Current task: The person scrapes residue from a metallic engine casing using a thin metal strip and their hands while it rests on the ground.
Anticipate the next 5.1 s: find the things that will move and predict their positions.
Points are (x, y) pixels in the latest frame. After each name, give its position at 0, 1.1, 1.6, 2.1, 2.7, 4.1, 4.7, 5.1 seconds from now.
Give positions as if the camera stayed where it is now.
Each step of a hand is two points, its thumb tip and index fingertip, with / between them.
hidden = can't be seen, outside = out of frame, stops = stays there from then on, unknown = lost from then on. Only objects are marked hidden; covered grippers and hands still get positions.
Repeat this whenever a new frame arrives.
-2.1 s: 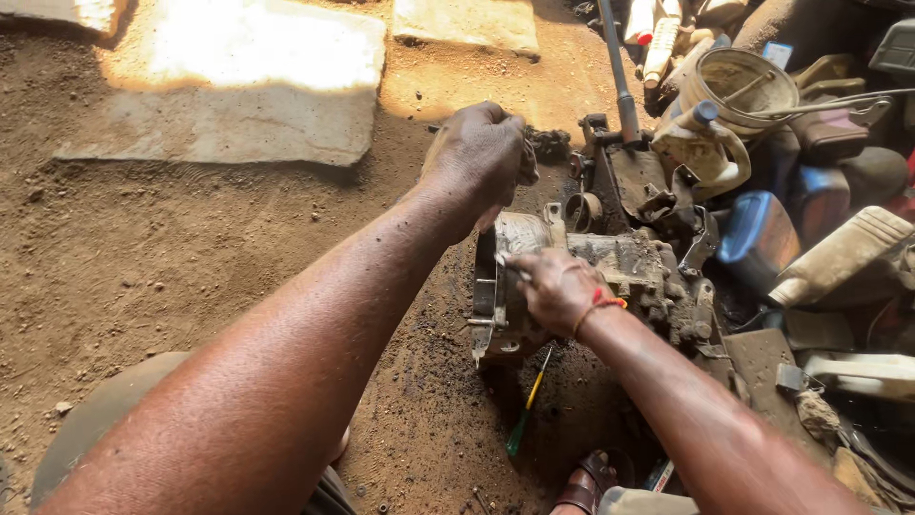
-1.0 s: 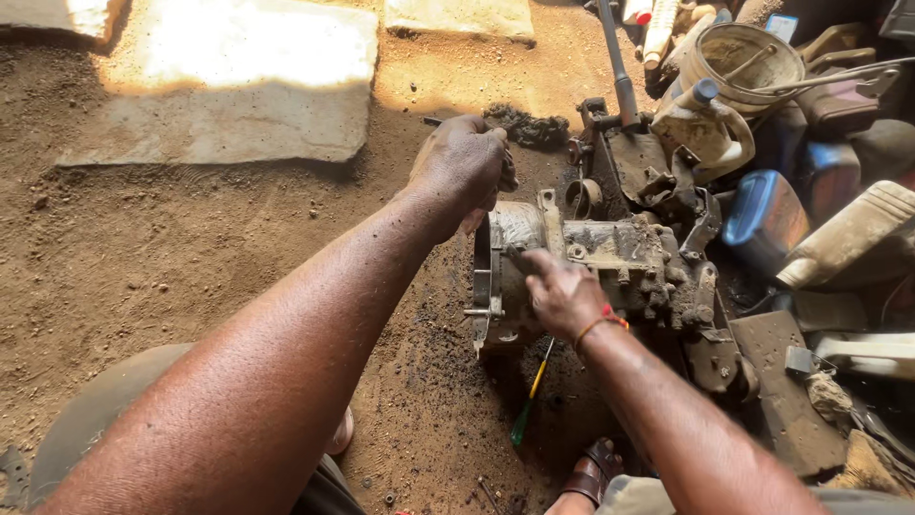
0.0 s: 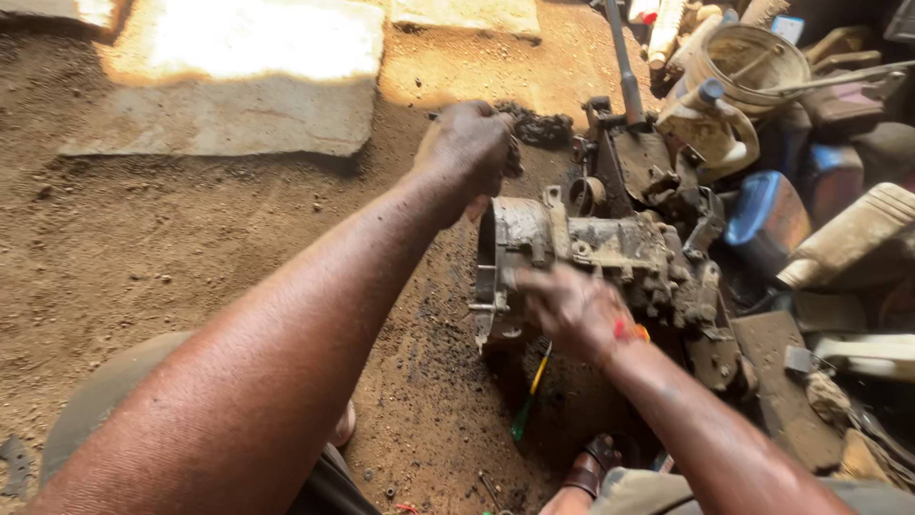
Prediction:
long thin metal strip: (608, 336) (599, 350) (641, 365) (633, 340) (540, 427) (531, 410) (548, 407) (547, 411)
small pinkish plastic pouch: (497, 176) (498, 174) (499, 206) (491, 196) (494, 178) hidden hidden hidden
left hand: (503, 125)/(509, 143) (505, 121)/(509, 147) (494, 149)/(505, 162) (489, 137)/(498, 149) (498, 130)/(506, 135) (496, 325)/(478, 285) (477, 316)/(479, 292) (476, 320)/(475, 290)
right hand: (530, 295)/(517, 277) (545, 302)/(556, 281) (613, 273)/(587, 269) (575, 288)/(576, 262) (522, 349)/(517, 349) (518, 319)/(512, 332) stops

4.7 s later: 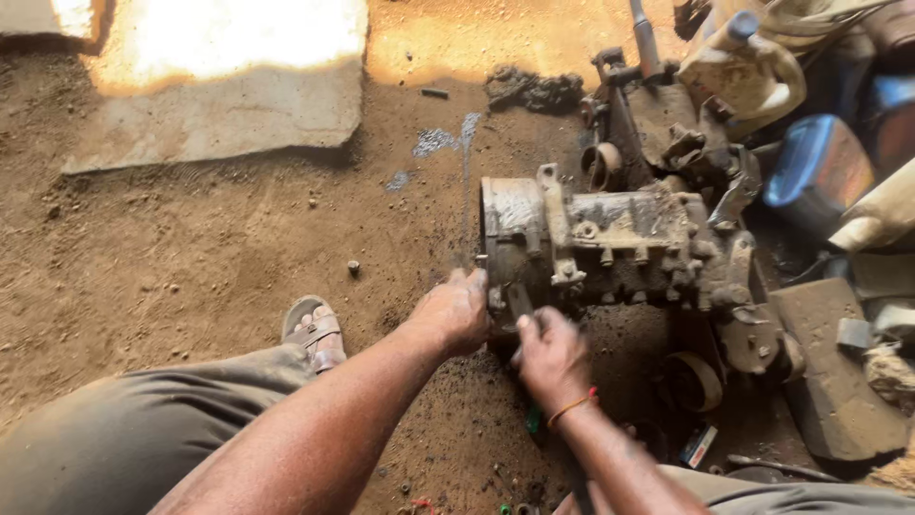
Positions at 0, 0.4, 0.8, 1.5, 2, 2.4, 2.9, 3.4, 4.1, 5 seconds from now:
long thin metal strip: (560, 408) (559, 412) (561, 396) (565, 370) (569, 404) (549, 404) (535, 400) (517, 405) (525, 386) (534, 411)
left hand: (477, 316)/(480, 290) (479, 320)/(477, 288) (479, 317)/(474, 291) (476, 311)/(468, 293) (495, 325)/(470, 291) (481, 319)/(469, 293) (486, 301)/(471, 290) (484, 331)/(467, 300) (484, 320)/(474, 300) (479, 322)/(462, 294)
right hand: (523, 315)/(520, 331) (518, 319)/(526, 328) (519, 303)/(519, 312) (522, 283)/(526, 290) (525, 313)/(533, 321) (533, 298)/(528, 309) (513, 306)/(506, 320) (509, 287)/(497, 297) (518, 270)/(506, 281) (525, 315)/(519, 329)

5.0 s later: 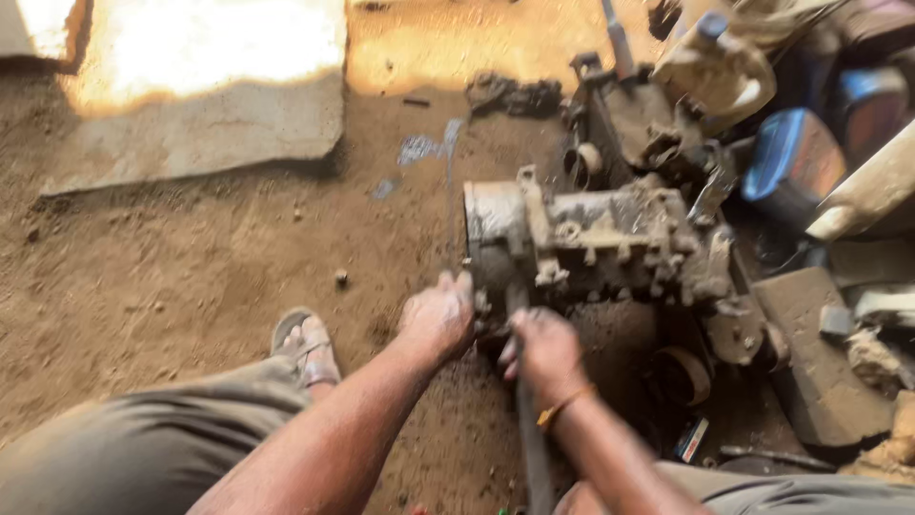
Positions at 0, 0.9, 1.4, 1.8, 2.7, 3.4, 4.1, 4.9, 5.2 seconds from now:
long thin metal strip: (529, 408) (550, 400) (539, 410) (558, 404) (665, 386) (657, 355) (657, 342) (637, 353) (645, 345)
left hand: (473, 322)/(455, 296) (462, 307)/(459, 291) (474, 310)/(463, 290) (472, 313)/(463, 293) (478, 325)/(461, 294) (474, 318)/(461, 291) (467, 320)/(459, 289) (469, 321)/(457, 296) (483, 315)/(463, 290)
right hand: (517, 313)/(512, 328) (539, 299)/(531, 313) (513, 312)/(509, 329) (527, 302)/(521, 318) (553, 317)/(565, 316) (544, 291)/(558, 285) (538, 286)/(549, 280) (518, 294)/(522, 299) (522, 285)/(525, 295)

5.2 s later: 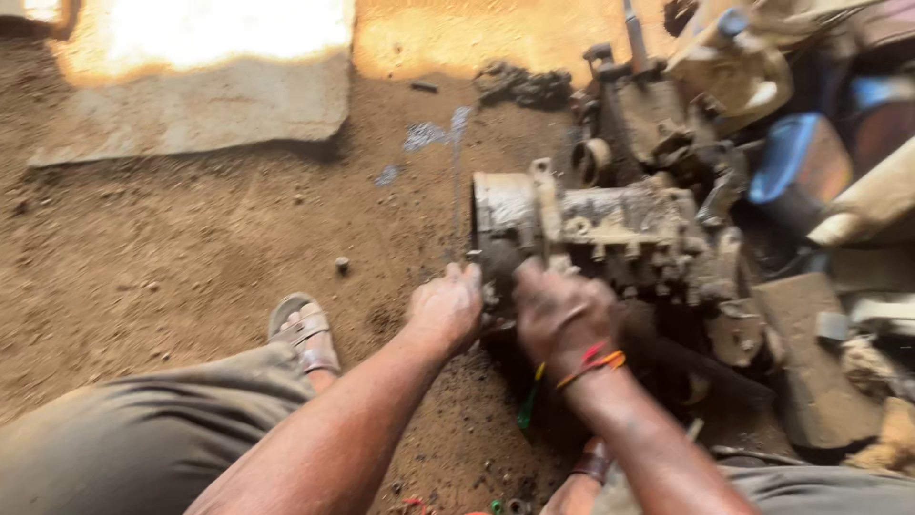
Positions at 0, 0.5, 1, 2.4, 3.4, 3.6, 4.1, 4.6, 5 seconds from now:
long thin metal strip: (650, 343) (546, 399) (531, 383) (544, 377) (543, 388) (543, 391) (520, 404) (535, 401) (544, 400)
left hand: (487, 308)/(467, 282) (481, 317)/(461, 283) (470, 300)/(459, 282) (460, 305)/(457, 288) (467, 302)/(463, 281) (477, 304)/(465, 279) (478, 294)/(469, 276) (474, 307)/(465, 283) (472, 296)/(468, 284)
right hand: (529, 279)/(531, 290) (523, 330)/(535, 303) (523, 312)/(532, 283) (549, 279)/(548, 264) (528, 309)/(534, 282) (527, 316)/(538, 285) (513, 339)/(524, 302) (532, 325)/(547, 290) (533, 322)/(539, 290)

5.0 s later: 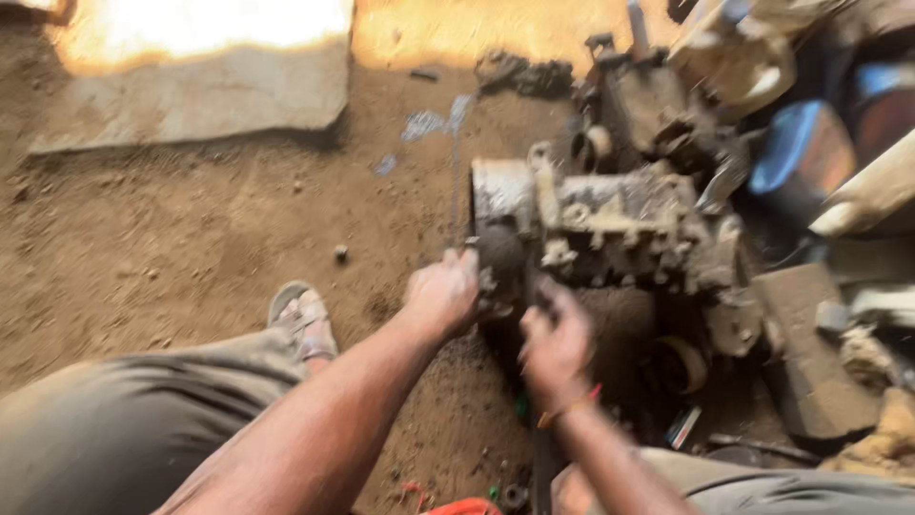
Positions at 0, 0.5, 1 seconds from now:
long thin metal strip: (540, 386) (583, 397) (600, 387)
left hand: (469, 283)/(467, 271) (479, 306)/(459, 271) (475, 297)/(463, 268)
right hand: (530, 309)/(538, 277) (541, 324)/(556, 299) (523, 323)/(523, 294)

